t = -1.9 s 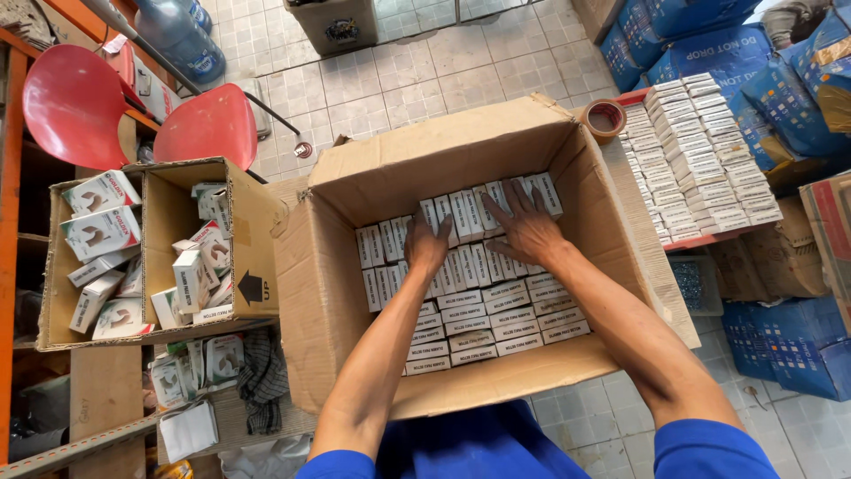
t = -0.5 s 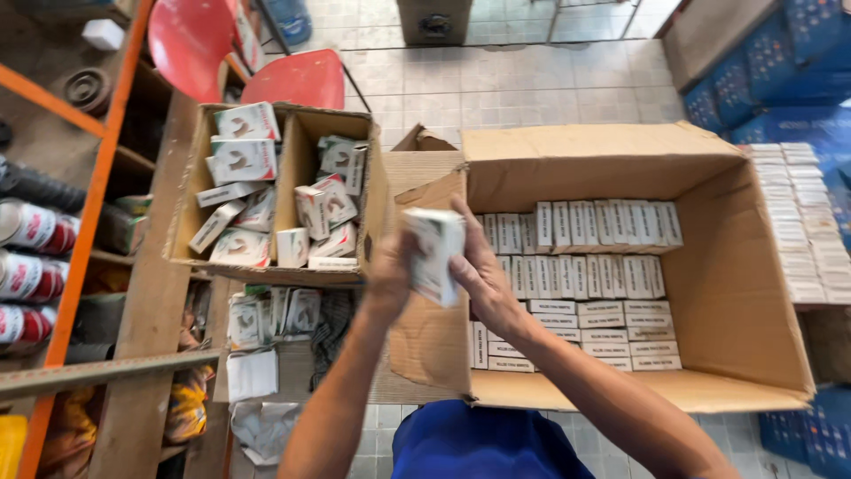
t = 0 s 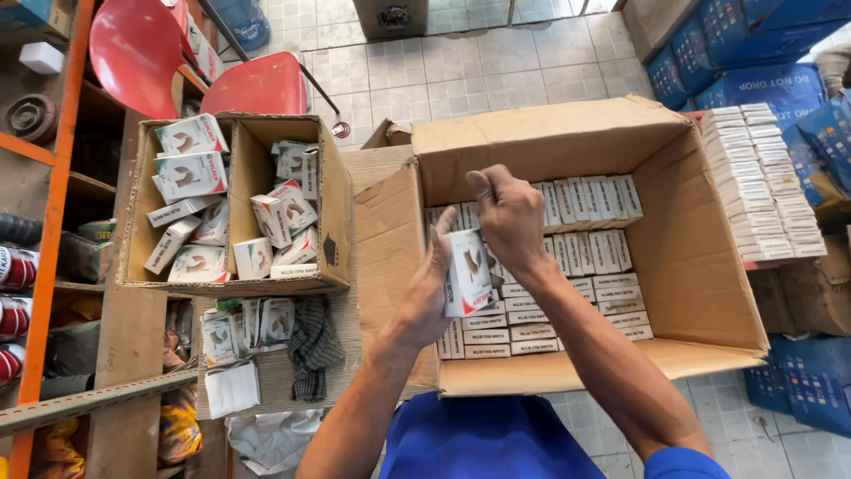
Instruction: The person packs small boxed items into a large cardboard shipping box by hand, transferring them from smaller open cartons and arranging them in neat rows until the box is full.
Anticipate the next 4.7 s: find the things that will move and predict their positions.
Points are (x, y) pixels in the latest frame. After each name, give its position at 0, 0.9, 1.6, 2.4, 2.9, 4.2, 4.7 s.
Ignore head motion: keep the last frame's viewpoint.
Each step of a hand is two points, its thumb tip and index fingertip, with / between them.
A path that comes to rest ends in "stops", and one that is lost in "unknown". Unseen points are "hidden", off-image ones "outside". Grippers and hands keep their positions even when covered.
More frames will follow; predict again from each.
small white product box: (467, 271) (512, 280) (487, 212) (476, 213) (493, 210) stops
small white product box: (270, 221) (270, 221) (270, 221) (270, 221) (270, 221) (445, 226) (477, 222)
left hand: (435, 233)/(465, 226) (527, 269)/(502, 261) (497, 206)/(482, 212) (484, 193)/(477, 211) (443, 189)/(445, 198) (436, 213)/(423, 190) (470, 210)/(460, 209)
right hand: (474, 182)/(468, 198) (526, 320)/(533, 237) (525, 279)/(520, 259) (499, 248)/(493, 216) (497, 257)/(484, 233) (495, 241)/(485, 231) (497, 243)/(488, 228)

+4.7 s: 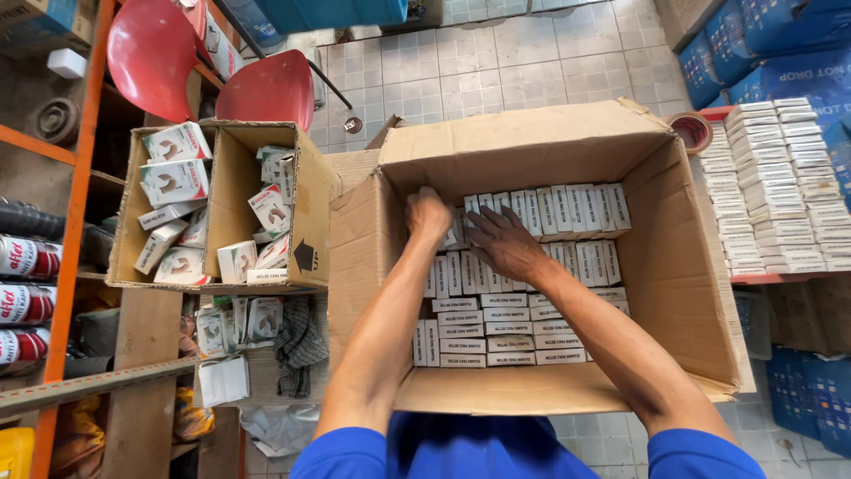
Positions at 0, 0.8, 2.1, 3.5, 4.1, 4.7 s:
small white product box: (451, 229) (454, 228) (467, 215) stops
left hand: (448, 215)/(440, 213) (445, 225)/(443, 226) (471, 219)/(458, 204) (484, 219)/(455, 209) (516, 219)/(456, 209) (503, 213)/(454, 208)
right hand: (470, 250)/(463, 235) (478, 248)/(465, 235) (474, 242)/(473, 207) (511, 241)/(532, 195) (505, 242)/(538, 194) (503, 250)/(534, 193)

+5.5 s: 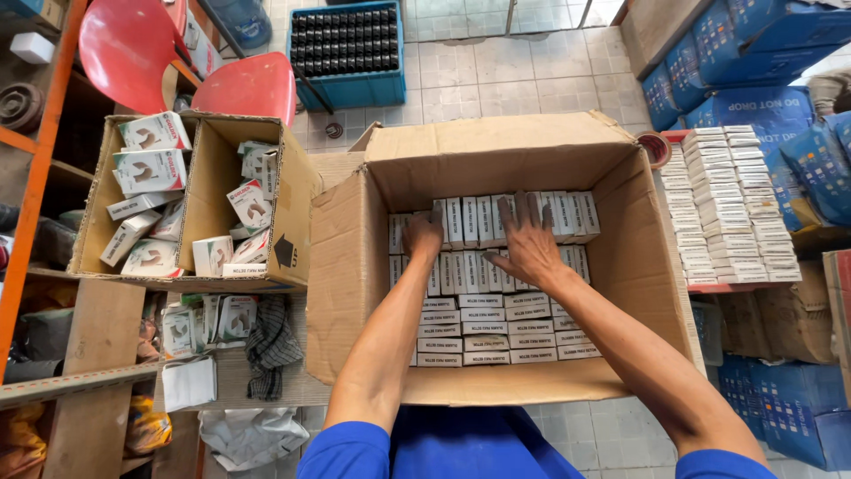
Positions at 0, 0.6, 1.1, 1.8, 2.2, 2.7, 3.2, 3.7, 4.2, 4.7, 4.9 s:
small white product box: (129, 237) (129, 237) (188, 252) (293, 280) (341, 273) (387, 280) (423, 303) (463, 271) (407, 216) (422, 222) (427, 222)
left hand: (439, 210)/(438, 219) (431, 181)/(438, 206) (134, 209)/(140, 224) (248, 267)/(265, 244) (281, 254)/(316, 222) (330, 235)/(387, 221) (440, 318)/(442, 270) (440, 231)/(427, 242) (421, 203)/(403, 216) (428, 207)/(422, 212) (437, 209)/(429, 217)
right hand: (483, 256)/(501, 200) (444, 236)/(440, 198) (376, 258)/(383, 260) (235, 322)/(225, 245) (340, 255)/(327, 225) (377, 319)/(376, 274) (434, 330)/(433, 295) (472, 298)/(480, 271) (432, 270)/(421, 249) (446, 289)/(438, 281) (433, 277)/(428, 267)

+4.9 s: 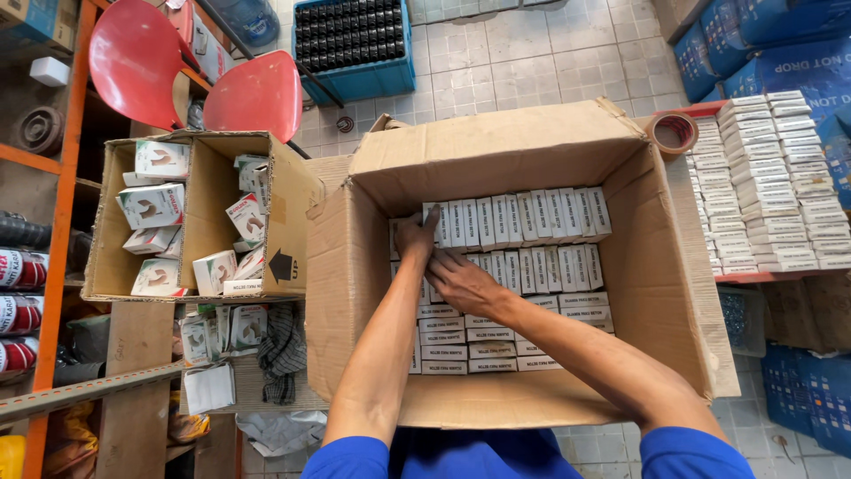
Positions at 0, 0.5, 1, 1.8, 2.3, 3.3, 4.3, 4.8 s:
small white product box: (214, 273) (214, 273) (214, 273) (230, 296) (248, 320) (368, 290) (408, 222) (416, 220)
left hand: (439, 208)/(433, 216) (433, 212)/(427, 228) (426, 203)/(424, 218) (222, 256)/(209, 254) (218, 292)/(233, 263) (336, 263)/(385, 265) (393, 225)/(394, 214) (415, 234)/(419, 231)
right hand: (435, 282)/(429, 272) (447, 276)/(430, 259) (433, 274)/(419, 260) (427, 264)/(412, 244) (275, 356)/(265, 260) (385, 323)/(374, 280) (418, 251)/(404, 208) (420, 254)/(406, 229)

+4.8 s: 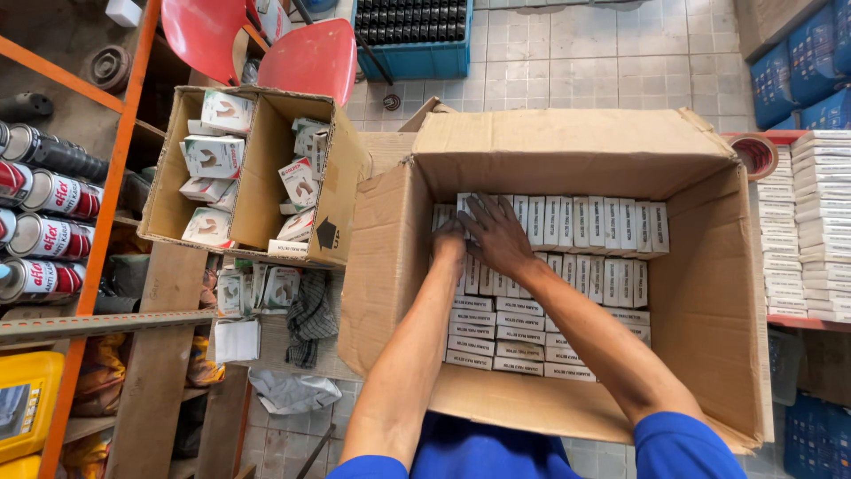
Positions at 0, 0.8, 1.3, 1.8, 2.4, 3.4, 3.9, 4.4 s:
small white product box: (299, 182) (299, 182) (299, 182) (319, 175) (397, 275) (506, 273) (493, 255) (449, 208)
left hand: (462, 221)/(465, 219) (453, 218)/(456, 223) (399, 173)/(395, 184) (328, 176)/(306, 179) (390, 229)/(426, 262) (503, 246)/(515, 254) (469, 242)/(484, 249) (443, 230)/(442, 238)
right hand: (466, 242)/(457, 215) (474, 251)/(468, 212) (491, 239)/(478, 225) (457, 283)/(442, 266) (392, 266)/(403, 215) (491, 303)/(495, 256) (492, 290)/(493, 213) (453, 227)/(445, 202)

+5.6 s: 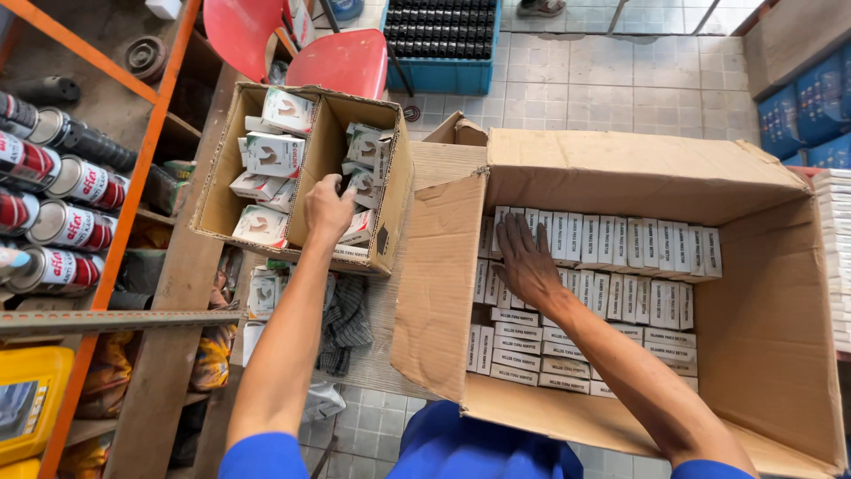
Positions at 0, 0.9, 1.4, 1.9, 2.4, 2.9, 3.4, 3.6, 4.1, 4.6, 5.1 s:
small white product box: (356, 226) (360, 243) (411, 263) (400, 334) (499, 354) (542, 244) (502, 228) (496, 230) (490, 227) (495, 230) (498, 226)
left hand: (353, 190)/(341, 179) (324, 219)/(347, 205) (294, 360)/(387, 307) (371, 297)/(397, 262) (482, 316)/(489, 298) (526, 315)/(524, 300) (540, 290)/(519, 283) (534, 288)/(521, 291) (535, 294)/(520, 296) (530, 283)/(510, 264) (554, 258)/(536, 221)
right hand: (494, 268)/(498, 227) (382, 301)/(389, 211) (390, 331)/(391, 251) (416, 406)/(386, 396) (494, 387)/(480, 348) (530, 272)/(536, 218) (492, 256)/(496, 213) (492, 260)/(485, 218) (482, 253)/(489, 221) (503, 247)/(501, 225) (572, 260)/(578, 228)

